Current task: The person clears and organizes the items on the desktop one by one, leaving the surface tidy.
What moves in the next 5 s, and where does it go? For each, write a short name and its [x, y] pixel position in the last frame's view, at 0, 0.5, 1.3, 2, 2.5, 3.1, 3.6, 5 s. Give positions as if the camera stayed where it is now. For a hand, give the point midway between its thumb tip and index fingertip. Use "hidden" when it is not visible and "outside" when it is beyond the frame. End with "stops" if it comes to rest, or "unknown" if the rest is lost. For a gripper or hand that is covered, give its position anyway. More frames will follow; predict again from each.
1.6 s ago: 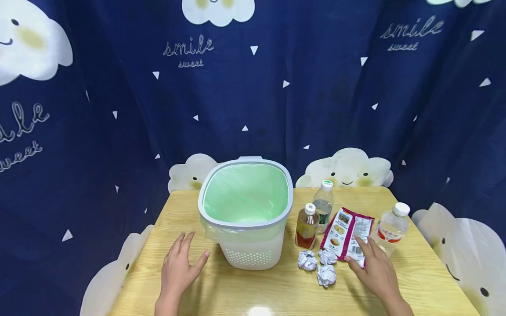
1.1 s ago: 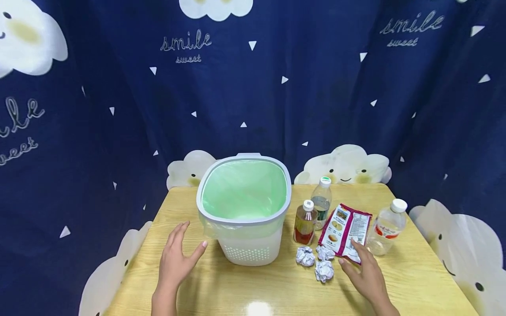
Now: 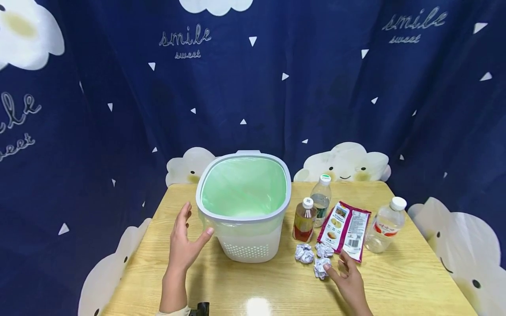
crumpled white paper ball: [322, 268] [322, 268] [323, 266] [323, 267] [324, 266] [329, 251] [328, 241] [320, 206]
left hand: [203, 215] [207, 209] [212, 201] stops
right hand: [336, 257] [330, 261] [327, 263] [324, 265] [325, 263] [329, 249] [329, 239] [321, 205]

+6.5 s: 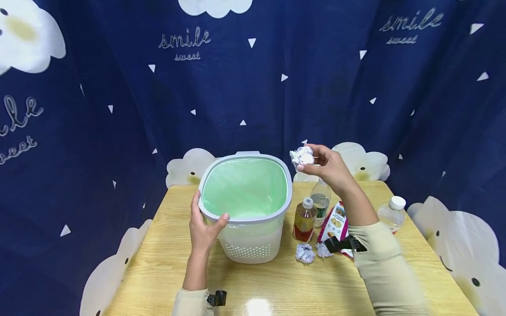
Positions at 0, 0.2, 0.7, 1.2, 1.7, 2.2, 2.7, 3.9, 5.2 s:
crumpled white paper ball: [303, 157] [293, 154] [276, 153] [263, 153] [252, 157] [247, 163] hidden hidden hidden
right hand: [304, 157] [294, 155] [277, 154] [263, 155] [253, 158] [248, 165] [253, 161] [288, 179] [318, 211]

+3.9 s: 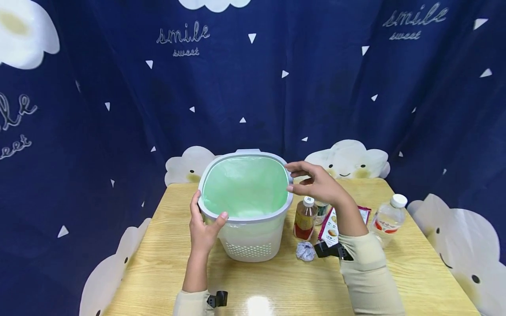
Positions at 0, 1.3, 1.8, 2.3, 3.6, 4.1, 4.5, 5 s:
right hand: [289, 178] [320, 210] [325, 221] [331, 229] [328, 242] stops

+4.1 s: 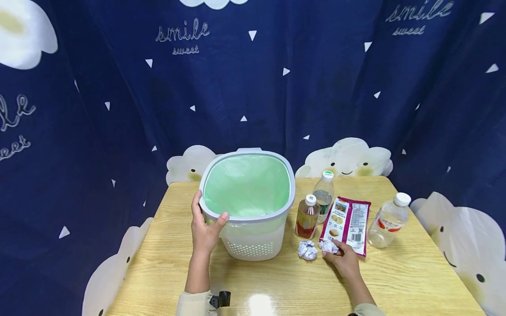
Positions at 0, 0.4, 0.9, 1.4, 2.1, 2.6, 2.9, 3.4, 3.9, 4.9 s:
crumpled white paper ball: [329, 247] [329, 247] [330, 245] [333, 233] [333, 211] [332, 197] [329, 189] [327, 176] [315, 164] [274, 145]
right hand: [330, 247] [329, 247] [330, 244] [334, 233] [334, 210] [333, 196] [330, 188] [329, 176] [317, 164] [276, 146]

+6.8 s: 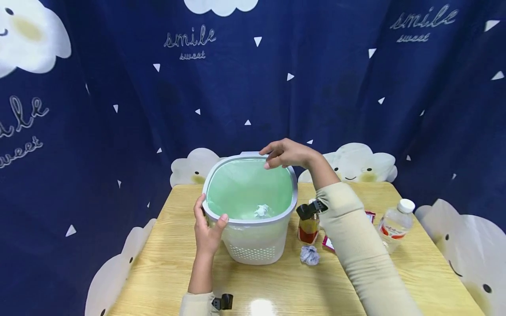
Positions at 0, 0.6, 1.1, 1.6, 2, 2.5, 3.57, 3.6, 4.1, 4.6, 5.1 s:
right hand: [265, 161] [285, 175] [297, 186] [308, 194] [315, 208] [320, 226] [322, 247] [321, 247] [319, 249] [315, 252] [310, 254]

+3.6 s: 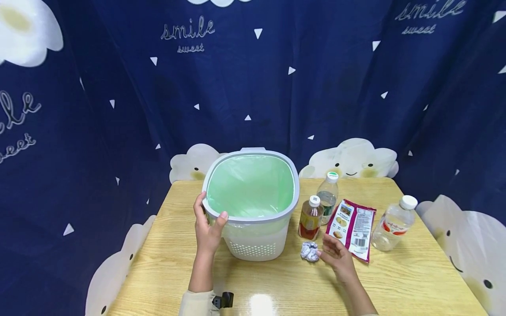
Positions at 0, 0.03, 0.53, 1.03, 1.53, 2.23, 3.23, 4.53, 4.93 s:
crumpled white paper ball: [310, 252] [310, 252] [310, 252] [311, 251] [311, 251] [317, 244] [326, 215] [311, 167] [304, 160]
right hand: [323, 244] [323, 244] [320, 246] [316, 249] [312, 251] [318, 244] [329, 214] [316, 168] [308, 162]

